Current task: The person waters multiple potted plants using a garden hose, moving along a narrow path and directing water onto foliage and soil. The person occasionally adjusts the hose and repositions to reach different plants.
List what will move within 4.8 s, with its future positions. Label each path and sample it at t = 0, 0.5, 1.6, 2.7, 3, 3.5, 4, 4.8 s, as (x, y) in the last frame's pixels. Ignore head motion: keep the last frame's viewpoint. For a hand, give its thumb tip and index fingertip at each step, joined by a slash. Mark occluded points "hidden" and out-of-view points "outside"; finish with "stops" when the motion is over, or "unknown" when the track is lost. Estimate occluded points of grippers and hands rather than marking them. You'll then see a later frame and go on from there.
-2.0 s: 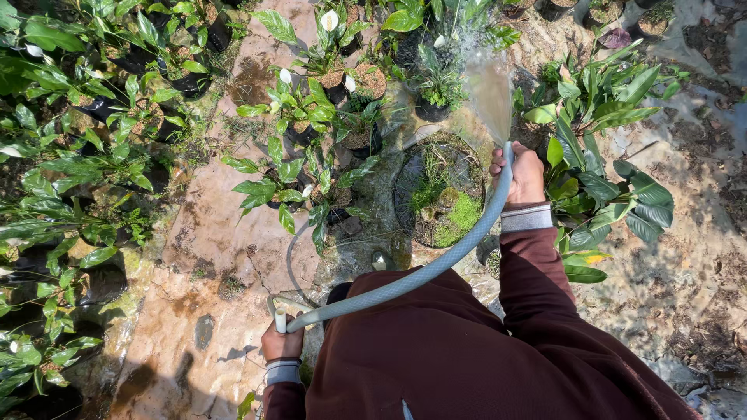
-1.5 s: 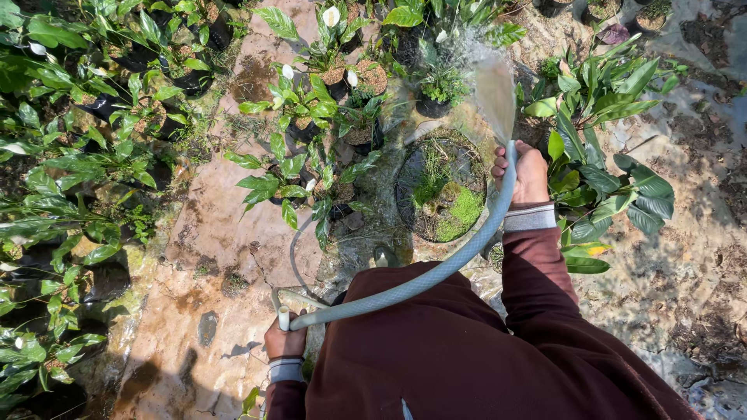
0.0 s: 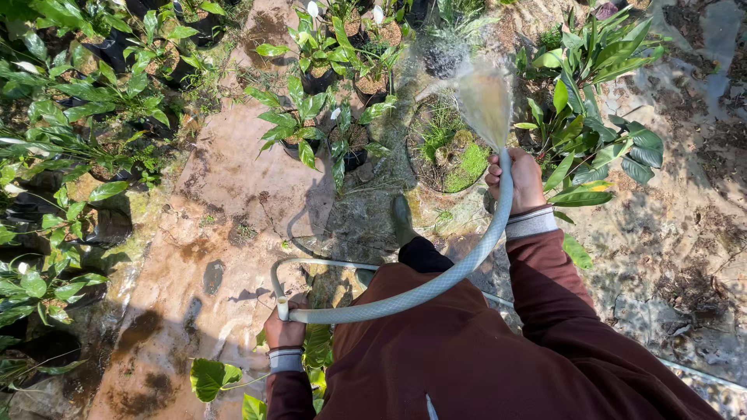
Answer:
light blue garden hose: (434, 288) (435, 291) (455, 300) (414, 373) (400, 377) (461, 355) (445, 347) (469, 311)
left hand: (306, 300)/(298, 308) (305, 304)/(297, 311) (307, 305)/(300, 312) (285, 302)/(282, 309) (285, 297)/(279, 305) (326, 280)/(313, 286) (337, 274)/(324, 278) (367, 239)/(353, 242)
right hand: (509, 150)/(501, 154) (513, 153)/(505, 155) (554, 130)/(546, 130) (451, 194)/(442, 204) (455, 212)/(444, 222) (602, 233)/(595, 232) (559, 279)/(556, 282) (563, 256)/(557, 262)

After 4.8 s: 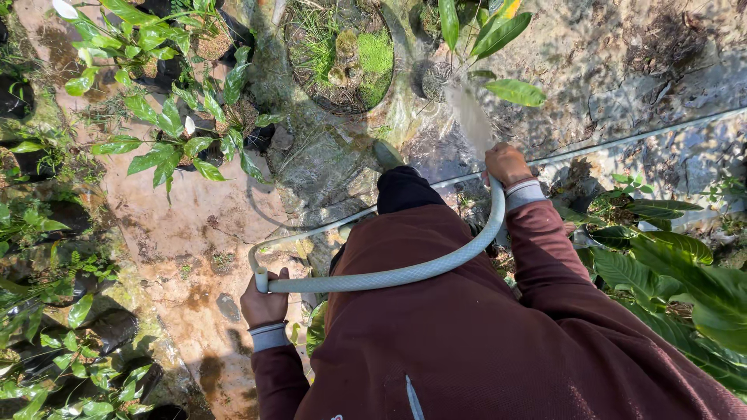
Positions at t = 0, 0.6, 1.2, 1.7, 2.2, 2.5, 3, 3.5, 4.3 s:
light blue garden hose: (418, 272) (426, 220) (447, 187) (468, 166) (468, 172) (496, 151) (604, 82) (673, 47) outside
left hand: (286, 271)/(275, 281) (289, 226)/(278, 237) (308, 201)/(299, 214) (326, 175)/(317, 189) (326, 176)/(313, 187) (354, 163)/(342, 177) (476, 127)/(463, 145) (547, 122)/(534, 143) (698, 134)/(683, 154)
right hand: (489, 151)/(488, 157) (493, 111)/(489, 119) (503, 70)/(503, 87) (523, 20)/(518, 30) (528, 11)/(523, 23) outside outside outside outside

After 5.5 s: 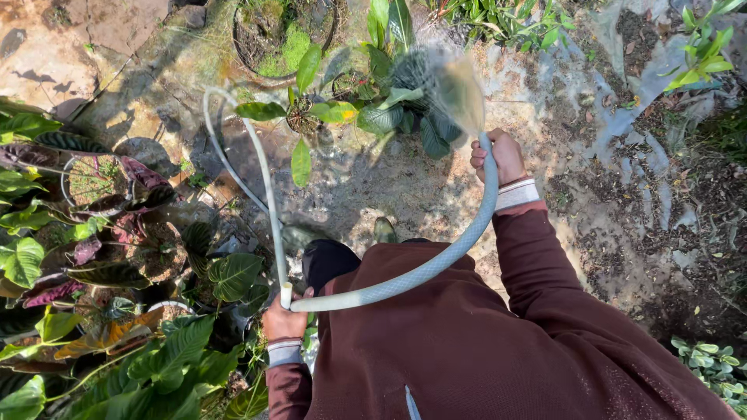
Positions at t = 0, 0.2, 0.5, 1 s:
light blue garden hose: (420, 275) (427, 284) (429, 304) (449, 353)
left hand: (312, 291)/(298, 303) (320, 309)/(307, 320) (325, 354)/(312, 347) outside
right hand: (489, 133)/(481, 138) (487, 153)/(481, 157) (483, 177)/(477, 183) (489, 209)/(484, 212)

